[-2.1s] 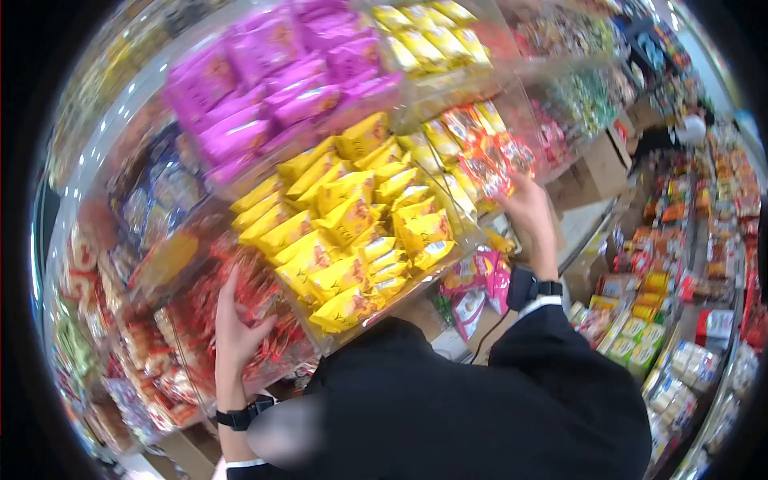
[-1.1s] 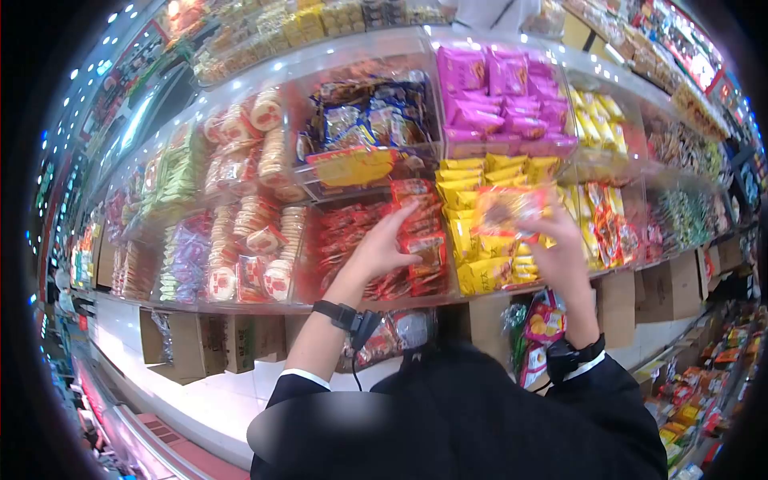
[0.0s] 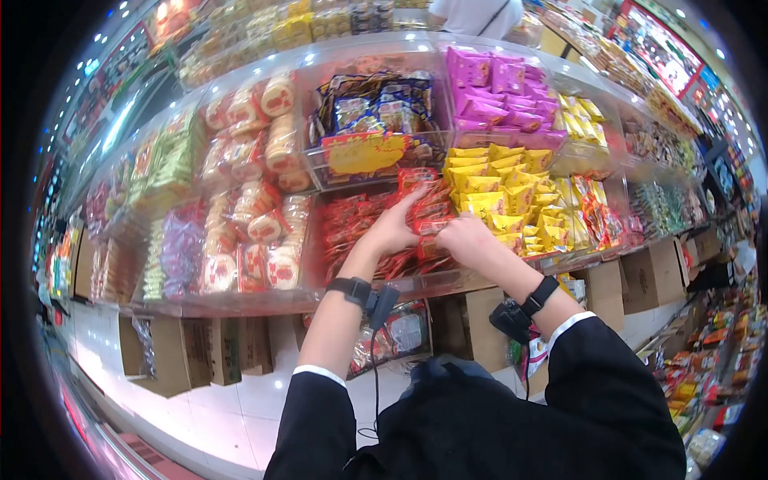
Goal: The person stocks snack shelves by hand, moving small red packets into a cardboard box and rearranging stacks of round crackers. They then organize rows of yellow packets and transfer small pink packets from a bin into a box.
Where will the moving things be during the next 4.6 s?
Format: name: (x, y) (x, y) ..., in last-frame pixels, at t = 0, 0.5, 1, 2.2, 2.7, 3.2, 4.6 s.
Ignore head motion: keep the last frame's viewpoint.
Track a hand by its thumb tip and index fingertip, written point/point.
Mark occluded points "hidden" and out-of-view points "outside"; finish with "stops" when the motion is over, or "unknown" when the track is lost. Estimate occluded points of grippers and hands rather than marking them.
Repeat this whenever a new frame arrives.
red snack packet: hidden hidden hidden (603, 214) (459, 237) (435, 228) (442, 230)
left hand: (422, 239)/(424, 185) (428, 241)/(430, 193) (434, 241)/(435, 190) (416, 242)/(415, 199) (424, 236)/(425, 194) stops
right hand: (450, 244)/(450, 247) (449, 274)/(436, 258) (694, 433)/(706, 392) (608, 221)/(609, 217) (487, 238)/(478, 226) (447, 222)/(436, 185) (472, 220)/(467, 222)

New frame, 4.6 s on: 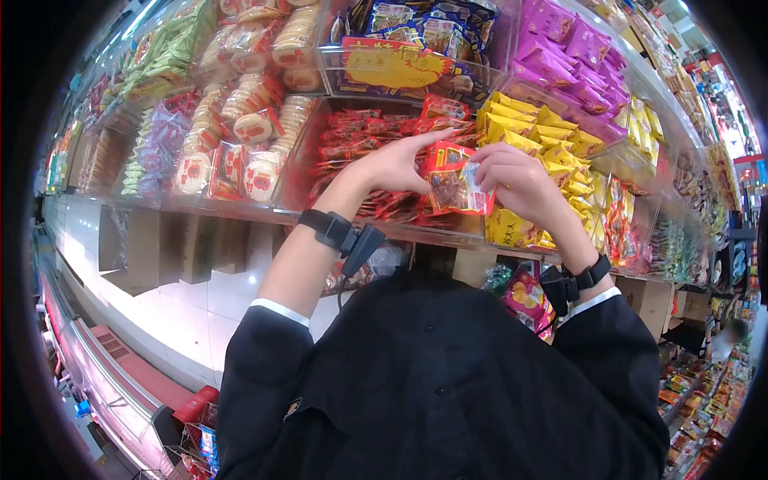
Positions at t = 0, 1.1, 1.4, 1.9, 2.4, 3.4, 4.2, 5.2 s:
red snack packet: (457, 182) (445, 178) (450, 169) (443, 170) (445, 175) hidden hidden hidden
red snack packet: hidden hidden hidden hidden hidden (630, 243) (651, 224) (457, 178)
left hand: (428, 194)/(451, 135) (426, 203)/(453, 145) (435, 190)/(454, 134) (429, 191)/(459, 132) (437, 202)/(463, 132) (446, 204)/(464, 135) (447, 200)/(459, 136) (438, 205)/(461, 131)
right hand: (496, 184)/(491, 185) (464, 172)/(465, 167) (462, 182)/(465, 173) (456, 186)/(457, 181) (458, 168)/(462, 162) (628, 253)/(635, 250) (641, 229)/(643, 215) (463, 165)/(461, 134)

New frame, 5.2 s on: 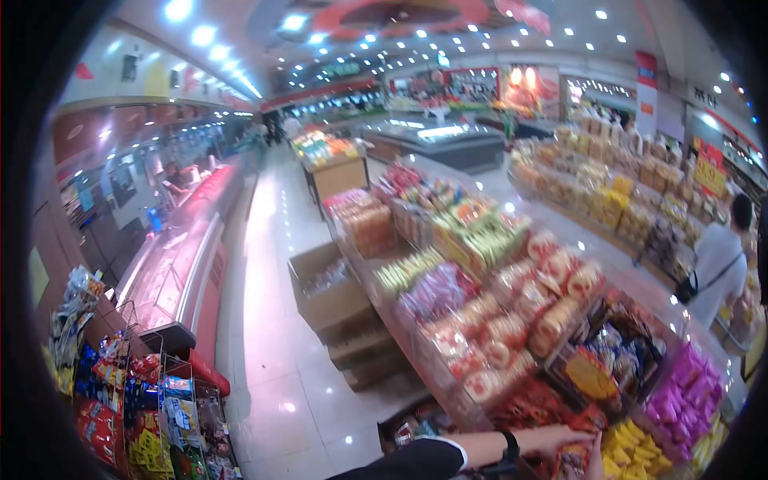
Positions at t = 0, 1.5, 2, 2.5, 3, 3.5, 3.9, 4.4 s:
right hand: (582, 455)/(593, 437) (565, 466)/(560, 463) outside unknown

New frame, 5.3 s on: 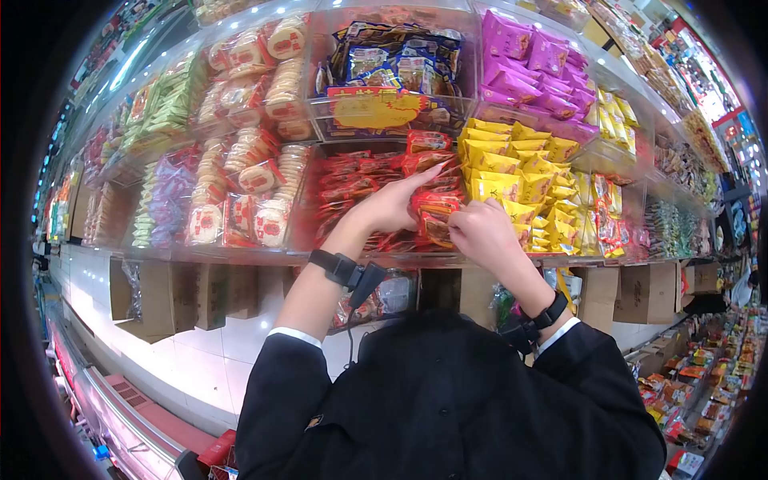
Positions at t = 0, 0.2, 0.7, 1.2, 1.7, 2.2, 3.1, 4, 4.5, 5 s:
red snack packet: hidden hidden hidden (616, 227) (609, 216) (519, 206) (447, 233) (438, 222) hidden hidden
left hand: (422, 227)/(440, 165) (426, 240)/(440, 175) (439, 242)/(452, 164) (439, 233)/(429, 159) (438, 228)/(403, 180) (436, 231)/(417, 208) (430, 229)/(414, 214) (425, 239)/(422, 205) (433, 239)/(420, 196) (435, 230)/(416, 211)
right hand: (454, 228)/(458, 228) (452, 230)/(458, 228) (457, 206)/(461, 205) (618, 222)/(625, 224) (608, 223)/(612, 220) (549, 190)/(545, 186) (466, 248)/(467, 215) (449, 232)/(453, 222) (623, 245)/(631, 243) (602, 216)/(607, 222)

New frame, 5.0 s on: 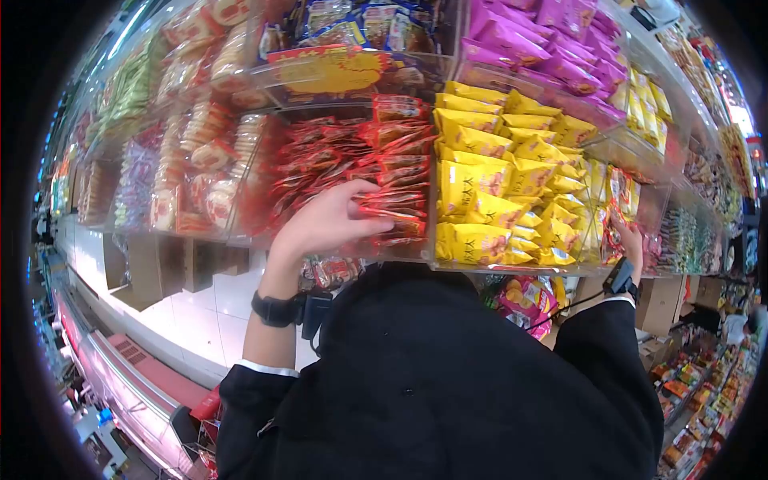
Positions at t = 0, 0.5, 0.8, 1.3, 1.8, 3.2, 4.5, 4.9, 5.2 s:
red snack packet: (618, 228) (632, 227) (620, 197) (383, 222) (383, 207) hidden hidden hidden hidden
red snack packet: hidden hidden hidden hidden hidden (615, 233) (426, 216) (393, 213) (388, 222)
left hand: (386, 225)/(373, 194) (386, 215)/(375, 182) (390, 216)/(376, 189) (374, 234)/(383, 184) (374, 230)/(381, 180) (388, 232)/(373, 183) (363, 222)/(376, 187) (361, 227)/(365, 191) (365, 219)/(367, 192)
right hand: (614, 215)/(619, 221) (639, 230)/(643, 231) (641, 206)/(653, 194) (413, 218)/(403, 203) (397, 206)/(393, 183) (604, 230)/(617, 231) (454, 216)/(449, 174) (408, 202)/(400, 187) (409, 225)/(389, 211)

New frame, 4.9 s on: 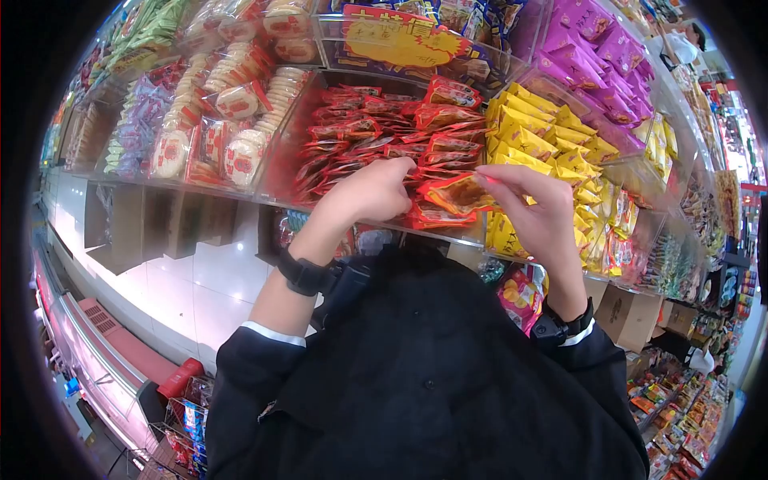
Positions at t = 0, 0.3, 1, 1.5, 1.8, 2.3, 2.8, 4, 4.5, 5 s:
red snack packet: hidden hidden hidden (616, 254) (625, 248) (590, 208) (448, 223) stops
red snack packet: hidden hidden hidden hidden hidden hidden hidden (627, 250) (621, 248) (655, 238)
left hand: (405, 203)/(410, 169) (409, 196)/(410, 170) (414, 209)/(410, 171) (424, 222)/(397, 169) (426, 221)/(397, 169) (437, 221)/(418, 179) (407, 200)/(417, 167) (429, 207)/(404, 167) (430, 212)/(416, 175) (415, 202)/(415, 171)
right hand: (489, 184)/(484, 169) (481, 207)/(465, 189) (532, 202)/(527, 182) (602, 264)/(613, 259) (626, 257)/(629, 255) (610, 226)/(616, 209) (486, 234)/(473, 224) (635, 252)/(640, 248) (606, 251)/(609, 246) (659, 251)/(659, 238)

